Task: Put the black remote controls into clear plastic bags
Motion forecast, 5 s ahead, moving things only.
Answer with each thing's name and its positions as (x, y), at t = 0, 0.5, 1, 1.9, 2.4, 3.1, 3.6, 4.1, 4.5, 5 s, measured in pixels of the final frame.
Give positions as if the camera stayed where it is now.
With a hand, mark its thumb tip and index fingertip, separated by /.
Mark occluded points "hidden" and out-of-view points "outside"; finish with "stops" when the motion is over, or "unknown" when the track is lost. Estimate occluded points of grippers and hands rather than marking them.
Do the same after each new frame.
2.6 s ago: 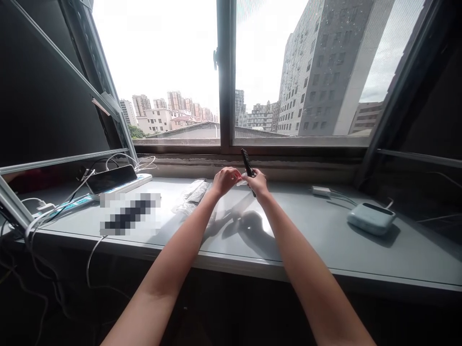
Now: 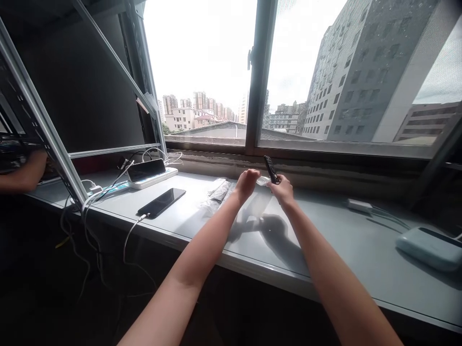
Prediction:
black remote control: (272, 173) (266, 178) (270, 187) (267, 176) (265, 175) (249, 178) (254, 187) (244, 184) (253, 178) (254, 174)
clear plastic bag: (260, 190) (249, 188) (251, 186) (253, 167) (255, 162) (234, 169) (230, 173) (218, 171) (235, 156) (240, 154)
left hand: (257, 177)/(260, 180) (248, 170)/(250, 173) (247, 170)/(251, 171) (259, 172)/(260, 175) (262, 168)/(261, 169) (228, 151)/(242, 155) (250, 158)/(247, 161) (231, 153)/(234, 159) (252, 161)/(255, 161) (246, 155)/(256, 158)
right hand: (267, 183)/(271, 177) (258, 176)/(261, 176) (260, 184)/(266, 182) (263, 181)/(267, 168) (263, 178)/(265, 165) (247, 186)/(249, 173) (245, 184)/(254, 171) (246, 197)/(244, 178) (249, 187)/(261, 165) (250, 185)/(255, 166)

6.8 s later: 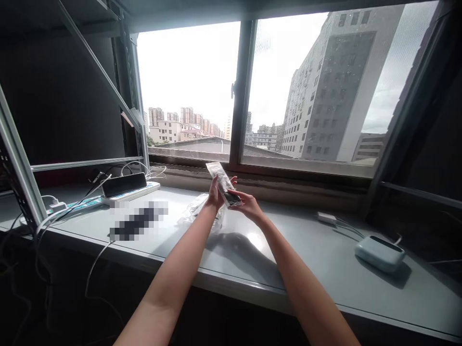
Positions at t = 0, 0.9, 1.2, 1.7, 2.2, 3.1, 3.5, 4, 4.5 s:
black remote control: (226, 191) (229, 200) (221, 198) (222, 201) (234, 209) (231, 222) (228, 223) (231, 222) (231, 221)
clear plastic bag: (222, 182) (228, 197) (223, 199) (223, 201) (234, 210) (231, 224) (227, 227) (230, 225) (230, 224)
left hand: (218, 173)/(230, 173) (228, 181)/(233, 184) (212, 178)/(227, 180) (219, 180)/(224, 179) (236, 200)/(234, 199) unknown
right hand: (227, 210)/(226, 190) (230, 210)/(227, 194) (225, 210)/(225, 198) (223, 213)/(222, 194) (242, 210)/(238, 206) (242, 234)/(226, 223) (241, 219)/(232, 213) (248, 214)/(239, 213) (249, 215)/(237, 212)

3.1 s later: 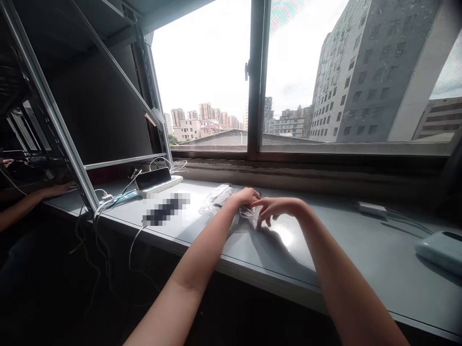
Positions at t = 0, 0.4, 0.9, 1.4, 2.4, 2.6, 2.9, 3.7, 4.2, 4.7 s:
right hand: (261, 224)/(244, 213) (260, 209)/(250, 203) (268, 204)/(259, 204) (269, 205)/(257, 202) (269, 204)/(258, 202) (266, 205)/(256, 204) (265, 204)/(254, 204) (267, 206)/(261, 208) (267, 206)/(261, 207) (262, 204)/(259, 205)

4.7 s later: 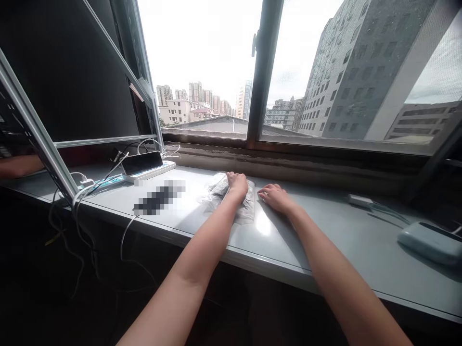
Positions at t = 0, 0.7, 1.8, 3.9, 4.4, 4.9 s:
black remote control: (245, 200) (257, 195) (244, 169) (254, 160) (252, 161) (250, 162)
clear plastic bag: (245, 203) (258, 197) (246, 169) (258, 161) (256, 163) (253, 162)
left hand: (244, 181)/(241, 181) (262, 184)/(262, 185) (236, 167)/(238, 168) (258, 163)/(257, 162) (250, 160)/(250, 164) (244, 159)/(242, 161)
right hand: (261, 194)/(257, 195) (259, 185)/(256, 186) (274, 172)/(271, 173) (277, 168)/(280, 170) (272, 171)/(276, 169) (272, 170)/(273, 170)

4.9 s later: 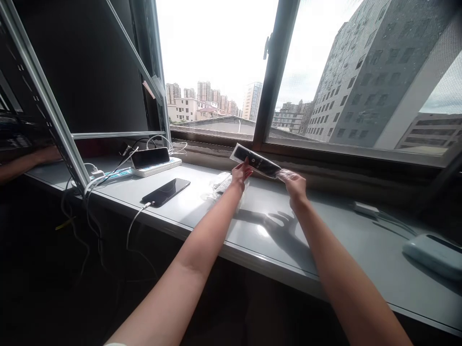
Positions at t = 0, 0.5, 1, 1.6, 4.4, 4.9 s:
black remote control: (257, 162) (258, 164) (257, 166) (265, 172) (253, 185) (259, 183)
clear plastic bag: (259, 163) (257, 164) (254, 164) hidden hidden (221, 175)
left hand: (250, 160)/(248, 162) (240, 158)/(241, 162) (236, 159)/(237, 158) unknown
right hand: (277, 172)/(278, 172) (278, 173)/(279, 173) (277, 174)/(279, 174) (286, 176)/(286, 176) (263, 196)/(253, 184) (274, 194)/(260, 180)

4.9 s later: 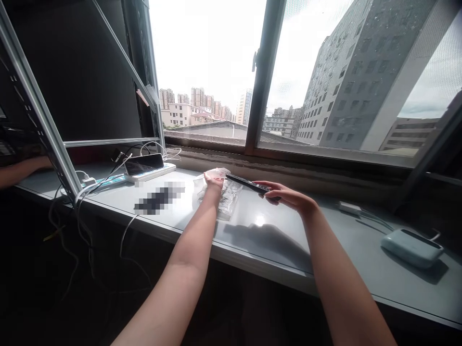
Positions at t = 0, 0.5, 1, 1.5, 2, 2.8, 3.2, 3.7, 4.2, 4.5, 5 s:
black remote control: (250, 186) (259, 170) (263, 169) (283, 166) (271, 167) (269, 170) (273, 170) (269, 174) (253, 181) (248, 189) (247, 189)
clear plastic bag: (215, 180) (215, 173) (221, 166) (222, 170) (222, 169) (223, 170) (224, 172) (223, 174) (215, 177) (211, 176) (215, 169)
left hand: (204, 172)/(214, 166) (208, 165)/(216, 162) (226, 163)/(227, 159) (210, 164)/(226, 160) (212, 162)/(225, 159) (213, 162)/(223, 159) (210, 165)/(222, 160) (209, 166)/(223, 160) (200, 174)/(211, 164) (199, 173)/(208, 164) (205, 167)/(215, 159)
right hand: (264, 196)/(251, 184) (268, 182)/(258, 177) (270, 174)/(257, 175) (289, 166)/(275, 169) (266, 176)/(272, 174) (264, 174)/(268, 173) (275, 170)/(272, 176) (274, 167)/(269, 179) (258, 192)/(255, 180) (258, 200)/(251, 189) (252, 199)/(246, 188)

